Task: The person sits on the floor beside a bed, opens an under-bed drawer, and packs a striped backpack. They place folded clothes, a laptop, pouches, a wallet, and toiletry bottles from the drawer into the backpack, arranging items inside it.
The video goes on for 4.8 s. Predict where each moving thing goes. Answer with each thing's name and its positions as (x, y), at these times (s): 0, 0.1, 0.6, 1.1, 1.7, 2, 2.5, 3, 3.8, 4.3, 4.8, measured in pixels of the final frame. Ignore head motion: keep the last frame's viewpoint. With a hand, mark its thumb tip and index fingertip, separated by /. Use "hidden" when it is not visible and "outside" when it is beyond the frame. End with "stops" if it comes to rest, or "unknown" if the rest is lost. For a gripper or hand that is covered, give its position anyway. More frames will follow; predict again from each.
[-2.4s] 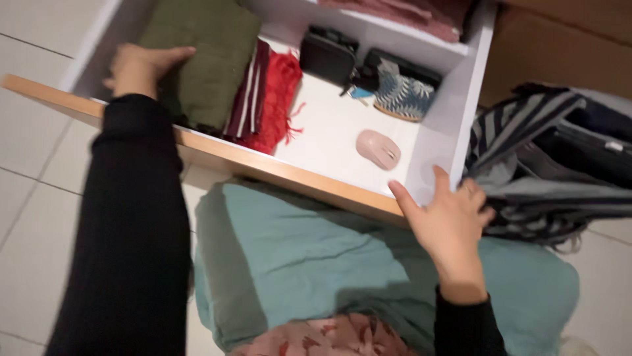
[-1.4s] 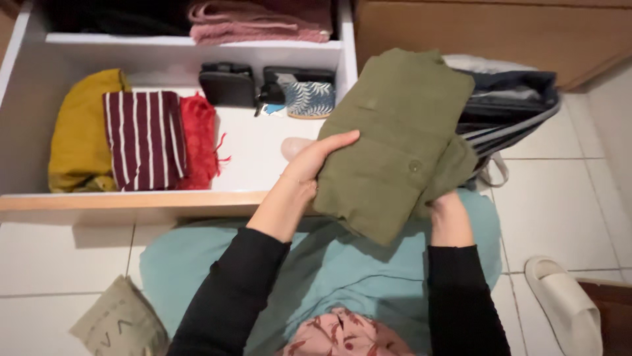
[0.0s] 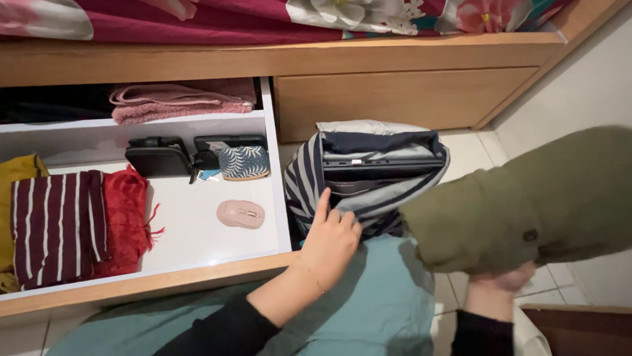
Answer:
striped backpack: (363, 178) (363, 175) (353, 178) (353, 183) (350, 173) (353, 176) (356, 176) (353, 173) (362, 167) stops
olive green shirt: (523, 208) (518, 197) (456, 234) (509, 191) (356, 177) (364, 196) (358, 185) (348, 205) (332, 206) stops
maroon striped garment: (59, 227) (59, 227) (59, 227) (59, 227) (59, 227) (59, 227) (59, 227) (59, 227) (59, 227) (84, 222) (225, 196)
left hand: (349, 234)/(353, 227) (362, 234)/(365, 212) (436, 301)/(396, 217) (345, 248)/(349, 246) (359, 254)/(340, 238) (369, 248)/(367, 236) (363, 264)/(363, 253) (368, 257)/(366, 248) (209, 177)/(189, 154) (100, 224)/(73, 233) (207, 192)/(221, 185)
right hand: (523, 236)/(512, 197) (526, 240)/(527, 193) (445, 284)/(429, 255) (473, 216)/(468, 189) (403, 187)/(401, 179) (369, 216)/(365, 200) (363, 220)/(349, 199) (362, 217)/(342, 193) (357, 212)/(359, 210) (330, 240)/(319, 213) (321, 240)/(316, 223)

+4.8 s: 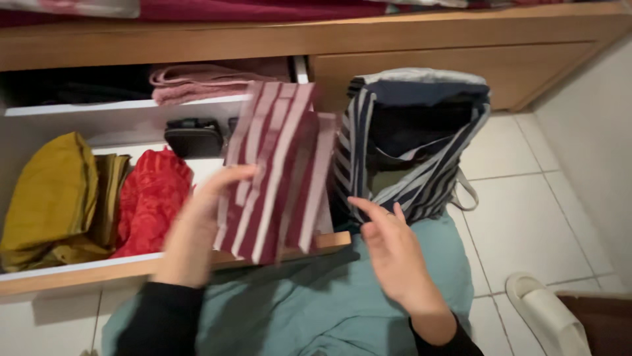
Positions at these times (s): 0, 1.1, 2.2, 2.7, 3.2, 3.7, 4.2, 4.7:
striped backpack: (411, 148) (418, 162) (429, 152) (419, 154) (412, 161) (417, 155) (385, 163) (376, 163)
maroon striped garment: (276, 173) (514, 130) hidden hidden hidden hidden hidden hidden
left hand: (254, 170)/(265, 164) (409, 254)/(416, 241) (416, 193)/(421, 183) (414, 206)/(416, 201) (404, 231)/(397, 219) (391, 248)/(382, 237) (256, 174)/(255, 168) (180, 196)/(164, 176)
right hand: (371, 221)/(361, 204) (463, 170)/(465, 136) (406, 196)/(408, 196) (397, 212)/(396, 210) (395, 220)/(393, 217) (362, 232)/(361, 233) (345, 240)/(345, 220) (342, 247)/(355, 225)

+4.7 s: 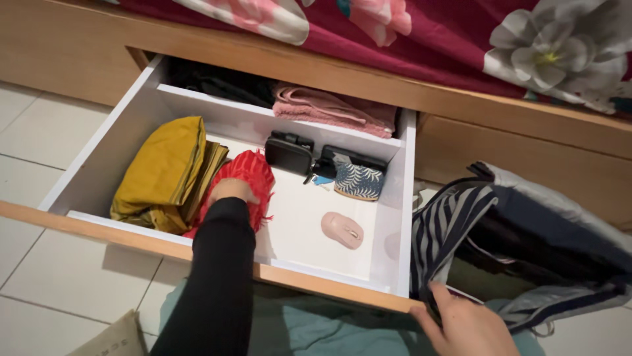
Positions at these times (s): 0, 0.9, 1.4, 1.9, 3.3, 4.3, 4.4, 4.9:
striped backpack: (518, 249) outside outside (593, 264) (525, 247) (488, 249) stops
red fringed scarf: (242, 188) (458, 206) (527, 279) outside hidden (509, 281) stops
mustard yellow cloth: (165, 175) (165, 175) (165, 175) (165, 175) (165, 175) (195, 169) (194, 166) (214, 175)
left hand: (257, 195)/(248, 173) (421, 172)/(431, 169) (495, 282)/(504, 268) (537, 354)/(515, 301) (516, 305)/(519, 303) (168, 179)/(148, 170) (169, 176)/(145, 172) (205, 198)/(190, 189)
right hand: (420, 309)/(436, 290) (459, 323)/(452, 292) outside/(583, 313) outside/(557, 339) (477, 285)/(466, 267) (256, 244)/(262, 229) (250, 238)/(258, 224) (250, 247)/(260, 241)

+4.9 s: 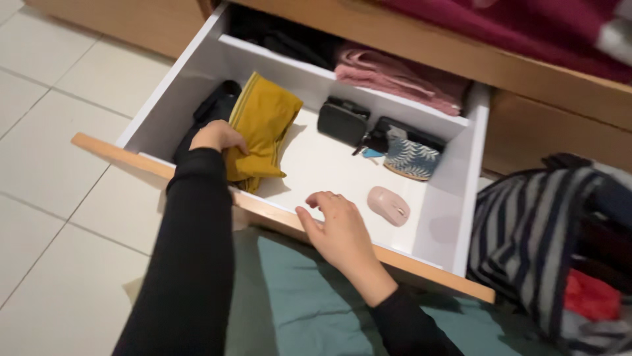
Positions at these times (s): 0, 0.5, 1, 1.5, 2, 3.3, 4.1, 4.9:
striped backpack: (555, 252) (555, 252) (555, 252) (582, 272) (536, 252) (548, 227) stops
mustard yellow cloth: (259, 129) (461, 121) outside outside outside (540, 241) (543, 238) outside
left hand: (247, 151)/(232, 140) (377, 167)/(373, 105) (620, 256)/(628, 232) (571, 310)/(574, 281) (527, 283)/(504, 260) (497, 214)/(490, 209) (511, 240)/(506, 214) (554, 351)/(568, 322)
right hand: (302, 210)/(312, 205) (459, 178)/(464, 136) outside outside outside (585, 265)/(591, 254) (558, 252)/(568, 249) (522, 262)/(528, 246)

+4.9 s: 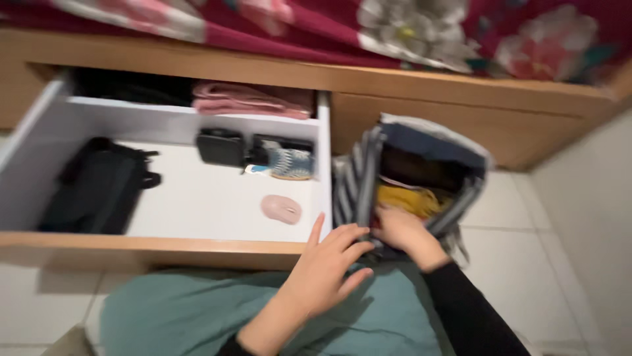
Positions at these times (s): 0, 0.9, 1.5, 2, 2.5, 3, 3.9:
striped backpack: (407, 188) (407, 188) (407, 188) (373, 195) (402, 195) (412, 203) (412, 199)
beige cloth pouch: (69, 344) outside (417, 219) (496, 188) (394, 177) hidden hidden
left hand: (364, 273)/(366, 249) outside (371, 338)/(358, 256) (326, 192)/(320, 188) (350, 194)/(331, 191) (381, 213)/(359, 226) (367, 204)/(361, 220)
right hand: (372, 228)/(375, 214) outside (403, 274)/(405, 243) (452, 223)/(487, 206) (367, 206)/(379, 193) (343, 208)/(341, 209) (358, 227)/(358, 214)

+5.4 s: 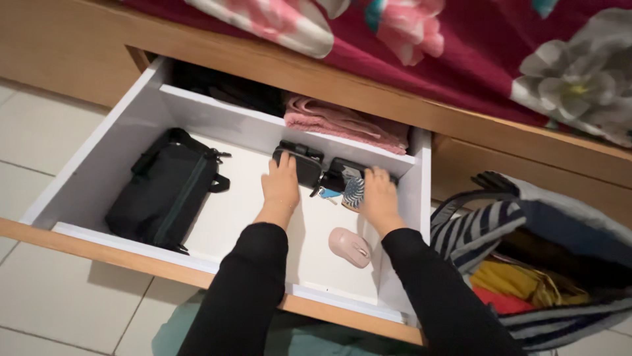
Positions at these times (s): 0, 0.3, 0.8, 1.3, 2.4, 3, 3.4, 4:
striped backpack: (533, 262) (533, 262) (533, 262) (533, 262) (533, 262) (533, 262) (533, 262) (539, 282)
black zip wallet: (299, 165) (301, 163) (297, 180) (286, 172) (485, 309) (474, 301) (438, 292) (494, 274)
leaf-patterned pouch with black case: (357, 188) (361, 191) (357, 199) (381, 199) (552, 291) (531, 280) (518, 282) (529, 286)
left hand: (290, 183)/(292, 160) (295, 178)/(306, 148) (291, 174)/(294, 171) (294, 182)/(269, 167) (466, 339)/(471, 284) (461, 321)/(462, 278) (429, 311)/(426, 273) (495, 295)/(473, 252)
right hand: (361, 199)/(365, 172) (366, 201)/(372, 172) (357, 209)/(368, 192) (384, 212)/(391, 193) (555, 305)/(555, 252) (544, 301)/(542, 268) (526, 289)/(525, 270) outside

